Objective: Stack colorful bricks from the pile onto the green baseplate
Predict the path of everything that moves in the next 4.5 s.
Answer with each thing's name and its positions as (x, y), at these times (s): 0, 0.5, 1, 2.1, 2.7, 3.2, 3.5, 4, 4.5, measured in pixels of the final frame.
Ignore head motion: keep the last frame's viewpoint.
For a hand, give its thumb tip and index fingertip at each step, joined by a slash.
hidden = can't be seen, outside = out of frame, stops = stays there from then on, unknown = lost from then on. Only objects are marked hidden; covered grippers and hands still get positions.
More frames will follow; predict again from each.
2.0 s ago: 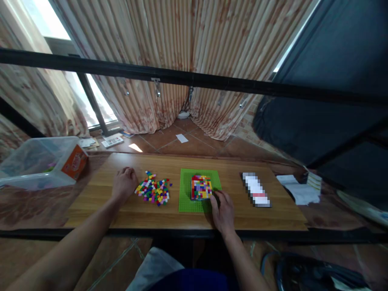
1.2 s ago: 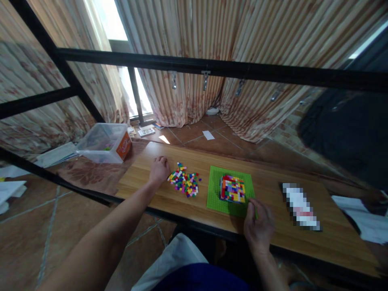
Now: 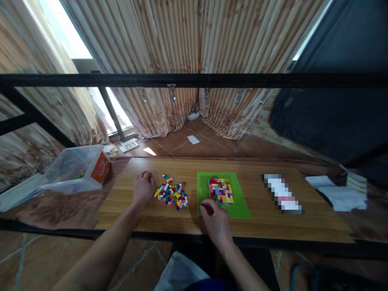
small dark brick: (202, 205) (223, 193) (224, 192) (225, 191) (225, 191) (225, 191) (225, 191) hidden hidden
right hand: (203, 206)/(200, 205) (226, 193)/(223, 192) (226, 193)/(223, 191) (226, 191)/(227, 187) (226, 191)/(227, 187) (225, 190)/(227, 188) (226, 191)/(227, 188) (220, 198)/(219, 193) (185, 209)/(183, 206)

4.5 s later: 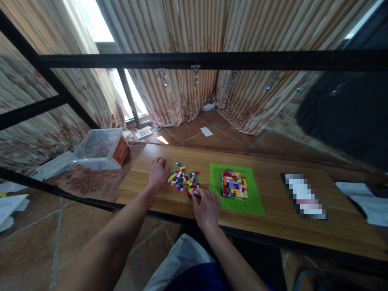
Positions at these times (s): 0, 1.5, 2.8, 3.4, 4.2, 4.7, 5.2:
small white brick: (195, 193) (246, 194) (241, 184) stops
right hand: (196, 196)/(194, 193) (248, 198)/(243, 195) (242, 186)/(240, 182) (243, 186)/(242, 182) stops

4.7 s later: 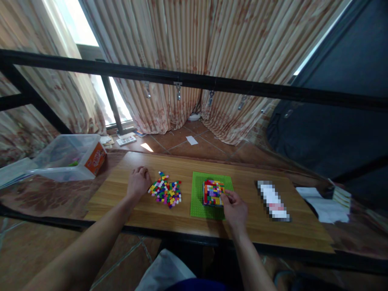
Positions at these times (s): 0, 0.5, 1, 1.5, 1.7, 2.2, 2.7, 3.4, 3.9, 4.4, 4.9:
small white brick: (180, 196) (180, 196) (180, 196) (180, 196) (180, 196) (181, 200) (205, 206) (209, 212) (206, 214) (209, 214) (211, 215)
right hand: (223, 193)/(224, 191) (222, 193)/(224, 191) (223, 193)/(223, 191) (193, 207)/(190, 203) (184, 206)/(182, 201) (183, 201)/(180, 203) (206, 212)/(202, 206) (209, 215)/(207, 212) (207, 217)/(206, 214) (208, 215)/(208, 214) (211, 217)/(208, 214)

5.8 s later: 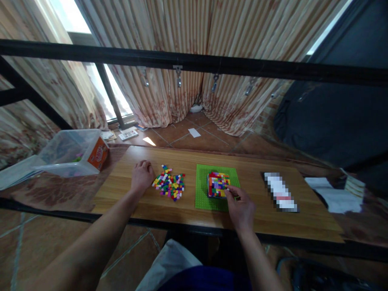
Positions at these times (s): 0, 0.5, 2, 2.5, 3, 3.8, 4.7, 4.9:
right hand: (226, 190)/(226, 189) (226, 189)/(225, 188) (229, 189)/(227, 187) (228, 186)/(229, 184) (227, 185)/(229, 184) (189, 203)/(186, 199) (174, 200)/(173, 203) (175, 201)/(173, 201)

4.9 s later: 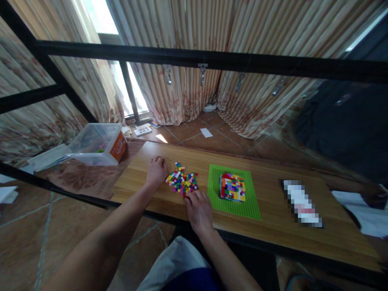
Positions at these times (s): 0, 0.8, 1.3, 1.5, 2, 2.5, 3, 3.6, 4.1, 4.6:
small purple brick: (186, 196) (193, 195) (241, 198) (252, 199) (245, 193) (243, 192) (244, 191) (246, 191) (246, 191) hidden
right hand: (187, 198)/(185, 198) (196, 201)/(190, 193) (245, 204)/(241, 199) (252, 201)/(250, 197) (247, 193)/(246, 192) (245, 193)/(242, 191) (245, 192)/(243, 190) (245, 189)/(245, 187) (244, 188)/(245, 187) (248, 189)/(249, 189)

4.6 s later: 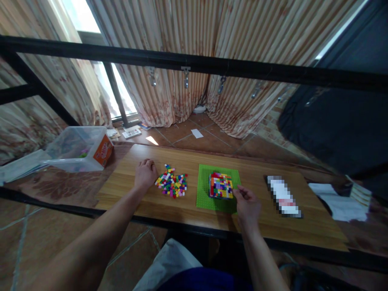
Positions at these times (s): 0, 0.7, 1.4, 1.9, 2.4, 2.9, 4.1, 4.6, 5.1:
small blue brick: hidden hidden hidden hidden (186, 192) (187, 191) (234, 189) stops
right hand: (235, 187)/(237, 186) (186, 196)/(180, 194) (182, 194)/(181, 196) (189, 196)/(183, 195) (188, 194)/(184, 195) (188, 193)/(185, 189) (234, 189)/(235, 186) (231, 189)/(233, 187) (234, 190)/(234, 188)

